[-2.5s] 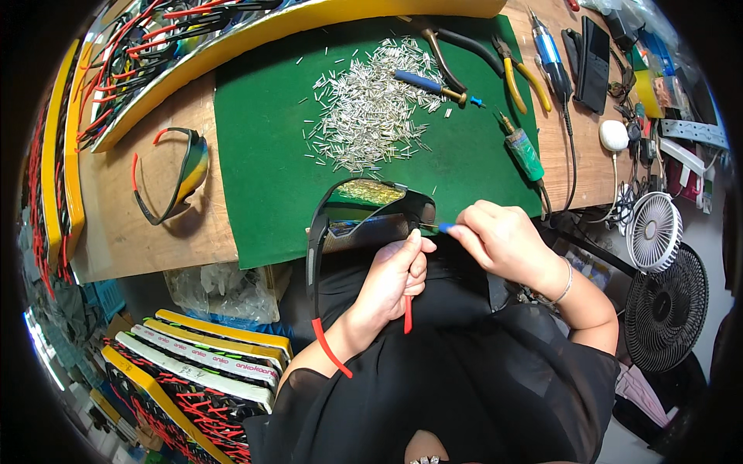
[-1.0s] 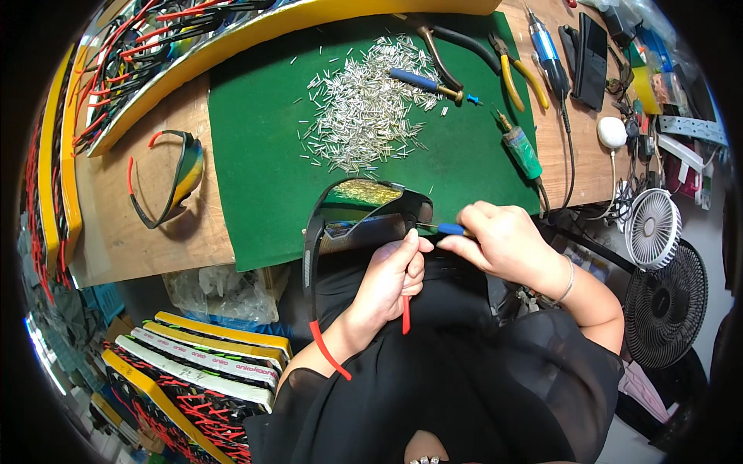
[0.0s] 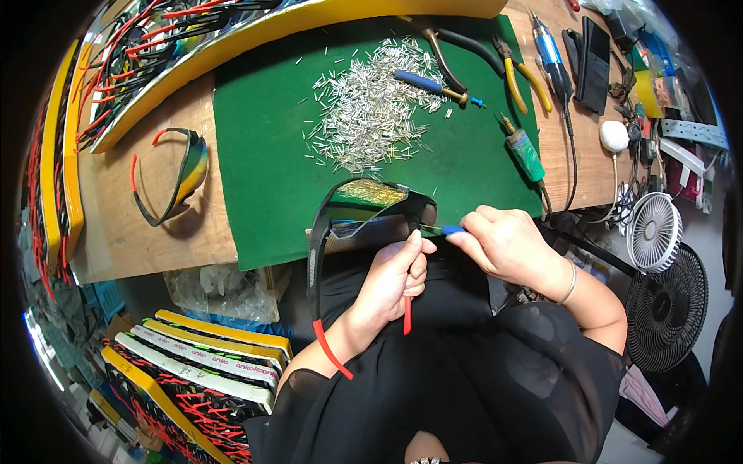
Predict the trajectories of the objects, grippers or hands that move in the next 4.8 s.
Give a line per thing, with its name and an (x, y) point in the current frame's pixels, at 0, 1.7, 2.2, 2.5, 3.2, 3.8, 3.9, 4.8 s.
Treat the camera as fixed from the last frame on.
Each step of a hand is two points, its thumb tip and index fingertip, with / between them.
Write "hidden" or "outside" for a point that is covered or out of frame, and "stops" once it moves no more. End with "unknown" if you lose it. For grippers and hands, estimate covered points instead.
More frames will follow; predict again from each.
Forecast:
black sunglasses with mirrored lens and red tips: (365, 211) (362, 206) (433, 264) (393, 236) (396, 269) (385, 254) (365, 251) (340, 234)
small blue and brass screwdriver: (453, 230) (450, 229) (474, 238) (475, 229) (458, 229) (467, 233) (463, 231) (455, 190)
left hand: (411, 231)/(429, 248) (411, 231)/(427, 248) (426, 257)/(435, 250) (420, 250)/(428, 238) (394, 232)/(410, 228) (406, 234)/(422, 236) (403, 231)/(421, 233) (367, 217)/(378, 218)
right hand: (457, 240)/(471, 229) (460, 238)/(468, 217) (466, 247)/(468, 228) (448, 238)/(456, 237) (423, 248)/(429, 217) (430, 249)/(440, 220) (426, 248)/(436, 221) (445, 210)/(447, 179)

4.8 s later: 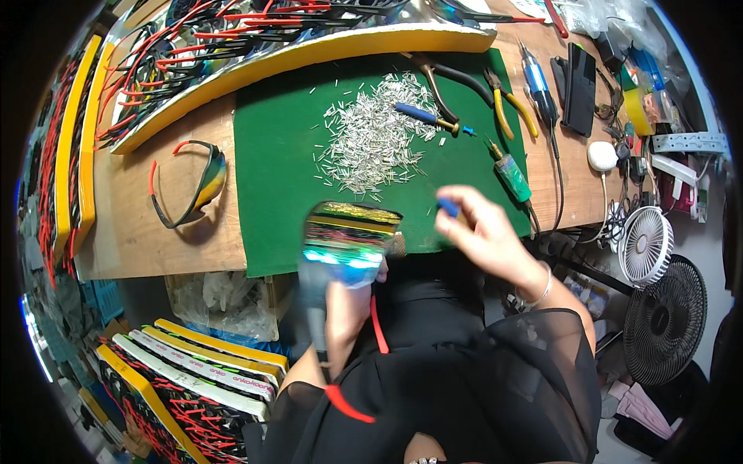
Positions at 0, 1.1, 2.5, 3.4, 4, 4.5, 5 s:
black sunglasses with mirrored lens and red tips: (344, 246) (326, 251) (363, 270) (270, 231) (363, 220) (406, 227) (427, 209)
small blue and brass screwdriver: (448, 208) (446, 151) stops
yellow-handled cutting pliers: (507, 103) (497, 254) (437, 286) (493, 250) (503, 92) (511, 109) (511, 109)
left hand: (368, 231)/(379, 233) (379, 232)/(391, 232) (376, 247)/(386, 252) (336, 226)/(349, 226) (398, 236)/(409, 242) (404, 239)/(415, 244) (411, 263)/(425, 248)
right hand: (439, 227)/(442, 199) (486, 260)/(487, 228) (431, 298)/(425, 273) (488, 261)/(489, 228) (497, 97)/(509, 82) (427, 231)/(417, 209) (433, 216)/(428, 214)

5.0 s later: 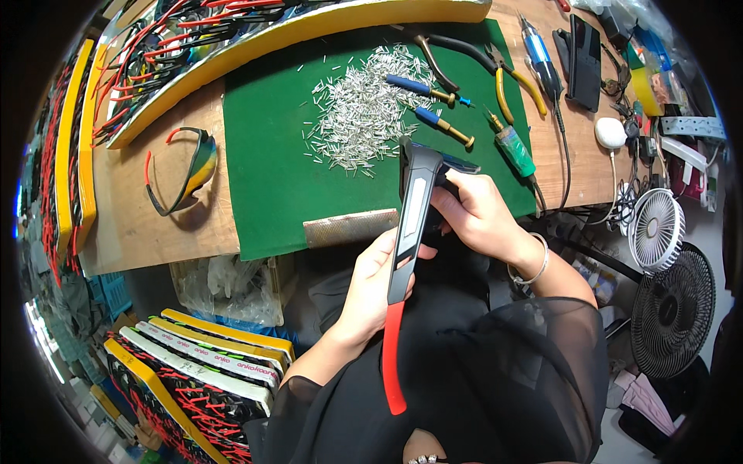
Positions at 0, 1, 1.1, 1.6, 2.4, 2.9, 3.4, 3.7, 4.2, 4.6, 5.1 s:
black sunglasses with mirrored lens and red tips: (423, 186) (401, 220) (395, 220) (352, 212) (355, 225) (349, 224) (385, 225) (367, 214) (378, 211) stops
green corded electric screwdriver: (513, 150) (513, 150) (513, 150) (508, 140) (464, 208) (464, 207) (466, 201) (480, 199) (462, 253) (461, 252) (452, 246)
left hand: (406, 243)/(422, 227) (409, 246)/(424, 254) (410, 243)/(423, 254) (409, 243)/(422, 252) (398, 240)/(411, 247) (395, 239)/(409, 246) (408, 240)/(420, 249) (405, 234)/(420, 243) (406, 234)/(425, 247) (405, 234)/(424, 243) (403, 230)/(421, 240)
right hand: (428, 192)/(423, 190) (426, 222)/(424, 214) (425, 223)/(422, 215) (502, 152)/(517, 124) (456, 225)/(440, 193) (455, 221)/(440, 190) (453, 214)/(441, 180) (464, 213)/(450, 181) (461, 264)/(435, 242) (459, 264)/(433, 240) (454, 252)/(456, 238)

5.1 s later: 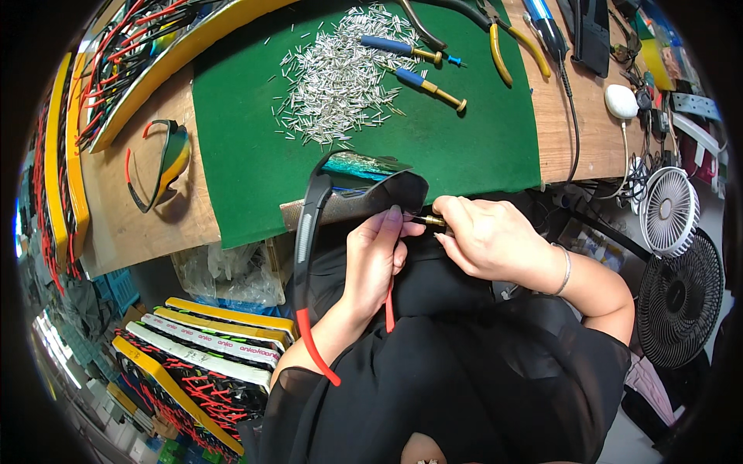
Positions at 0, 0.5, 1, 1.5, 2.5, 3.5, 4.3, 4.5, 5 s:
black sunglasses with mirrored lens and red tips: (358, 183) (363, 187) (361, 182) (347, 204) (353, 201) (309, 187) (372, 231) (391, 165) (372, 213)
green corded electric screwdriver: (443, 224) (440, 226) (443, 221) (444, 218) (438, 215) (469, 211) (515, 118) stops
left hand: (390, 207)/(411, 217) (391, 206)/(410, 217) (396, 218)/(411, 217) (395, 213)/(410, 221) (395, 212)/(409, 223) (379, 218)/(396, 216) (397, 210)/(396, 205) (401, 210)/(405, 200) (340, 178)/(335, 150)
right hand: (446, 231)/(449, 215) (439, 236)/(442, 213) (443, 233)/(444, 205) (442, 226)/(444, 199) (434, 228)/(437, 196) (468, 222)/(463, 175) (398, 188)/(371, 163) (402, 165)/(393, 158) (371, 229)/(385, 231)

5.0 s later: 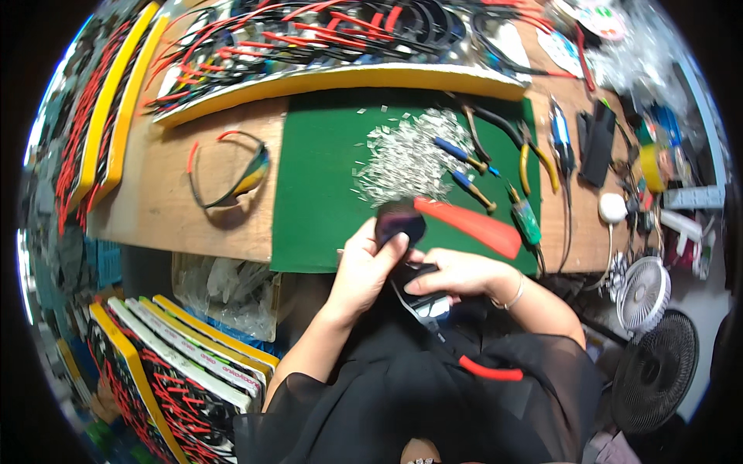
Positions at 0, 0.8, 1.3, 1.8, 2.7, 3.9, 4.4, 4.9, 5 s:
black sunglasses with mirrored lens and red tips: (412, 273) (216, 256) (228, 204) (215, 206) stops
black sunglasses with mirrored lens and red tips: (246, 177) (237, 185) (368, 233) (374, 237) (389, 234) (373, 262) (376, 261) (383, 262) (383, 264)
small blue and brass screwdriver: (471, 189) (471, 189) (471, 189) (471, 189) (471, 189) (461, 277) (458, 273) (451, 272) (451, 271)
left hand: (404, 239)/(401, 218) (194, 258)/(194, 244) (195, 201)/(178, 204) (379, 234)/(378, 210) (428, 273)/(444, 280) (425, 277)/(434, 290) stops
right hand: (412, 283)/(417, 288) (275, 174)/(271, 161) (423, 247)/(425, 235) (456, 272)/(466, 224) (439, 309)/(431, 301) (468, 285)/(469, 277) (464, 283)/(467, 275) (459, 284)/(469, 280) (456, 284)/(468, 281)

